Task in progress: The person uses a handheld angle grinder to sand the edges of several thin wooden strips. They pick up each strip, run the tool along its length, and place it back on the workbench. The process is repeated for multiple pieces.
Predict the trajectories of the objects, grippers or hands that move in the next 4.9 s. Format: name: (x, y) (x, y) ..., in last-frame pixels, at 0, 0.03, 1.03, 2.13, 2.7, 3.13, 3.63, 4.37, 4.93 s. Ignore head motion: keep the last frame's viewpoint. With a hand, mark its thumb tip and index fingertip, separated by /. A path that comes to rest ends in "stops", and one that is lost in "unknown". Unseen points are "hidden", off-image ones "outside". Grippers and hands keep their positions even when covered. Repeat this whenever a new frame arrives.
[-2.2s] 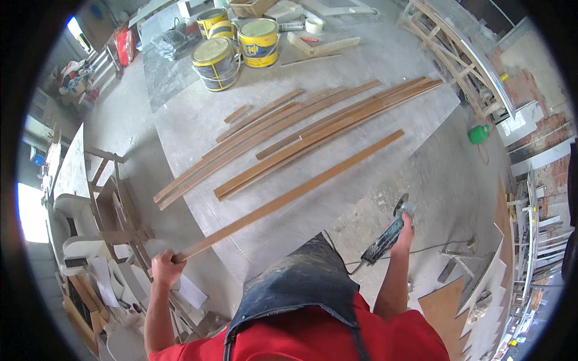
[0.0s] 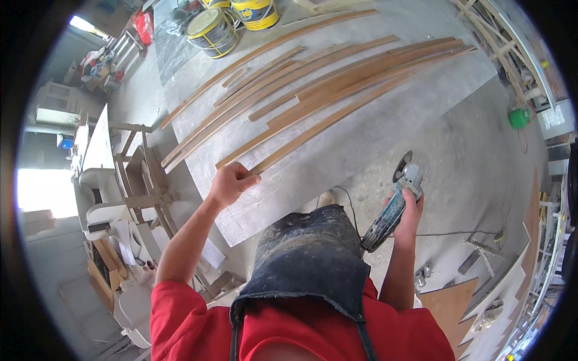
handheld angle grinder: (393, 209) (393, 209) (389, 228) (396, 218) (402, 209) (407, 212) (411, 212) (412, 208) (417, 209)
long thin wooden strip: (354, 107) (354, 108) (354, 120) stops
long thin wooden strip: (334, 97) (334, 97) (343, 91) (339, 115) stops
long thin wooden strip: (361, 79) (361, 79) (361, 79) (368, 71) (342, 90) (357, 73) (361, 60) (246, 117) (313, 163)
left hand: (259, 178)/(246, 180) (259, 180)/(246, 181) (251, 154)/(249, 144) (292, 119)/(288, 111) (261, 145)/(257, 136) (332, 106)/(327, 96) (317, 95)/(315, 90) (135, 152)/(140, 142) (263, 188)/(270, 188)
right hand: (405, 189)/(411, 182) (405, 190)/(411, 182) (405, 213)/(414, 205) (409, 204)/(419, 193) (416, 195)/(425, 186) (419, 203)/(429, 194) (427, 203)/(434, 195) (429, 195)/(434, 187) (433, 194)/(435, 186)

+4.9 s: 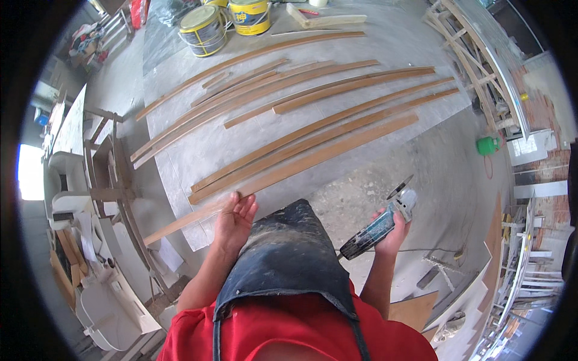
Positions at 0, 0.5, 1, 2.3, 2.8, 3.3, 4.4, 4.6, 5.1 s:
handheld angle grinder: (381, 226) (380, 225) (368, 226) (215, 256) (252, 246) (335, 226) (287, 222) (333, 216) (277, 256)
long thin wooden strip: (284, 173) (265, 190) (248, 205) (230, 209) (236, 206) (240, 202) (235, 206) (246, 204) (225, 218)
left hand: (232, 193)/(238, 194) (260, 190)/(274, 192) (243, 227)/(245, 224) (208, 235)/(204, 227) (207, 237)/(204, 229) (207, 237)/(206, 230) (205, 238)/(204, 229) (204, 240)/(205, 233) (160, 254)/(156, 239)
right hand: (398, 212)/(399, 205) (396, 210)/(394, 203) (379, 208)/(375, 199) (213, 273)/(219, 239) (244, 257)/(258, 225) (317, 214)/(346, 197) (272, 228)/(292, 194) (313, 208)/(342, 186) (263, 262)/(286, 232)

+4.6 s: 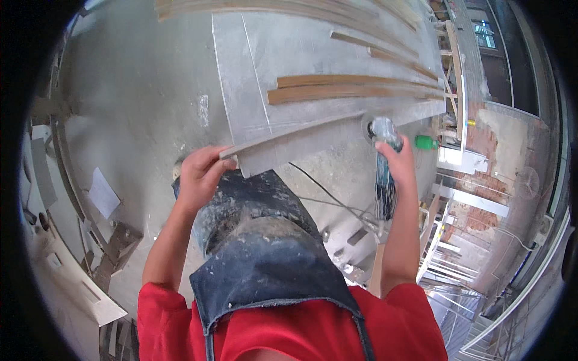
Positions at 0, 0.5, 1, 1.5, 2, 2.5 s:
handheld angle grinder: (386, 158) (347, 188) (268, 185) (354, 159) (396, 148) (411, 142)
long thin wooden strip: (321, 124) (277, 135) (282, 137) (300, 133) (289, 133) (290, 134)
left hand: (223, 164)/(227, 153) (140, 189)/(134, 160) (185, 174)/(173, 174) (171, 179)/(157, 180) (149, 183)/(138, 185) (137, 192)/(129, 193)
right hand: (377, 147)/(393, 136) (335, 194)/(356, 164) (266, 208)/(278, 159) (343, 166)/(363, 141) (390, 140)/(403, 133) (409, 127)/(417, 129)

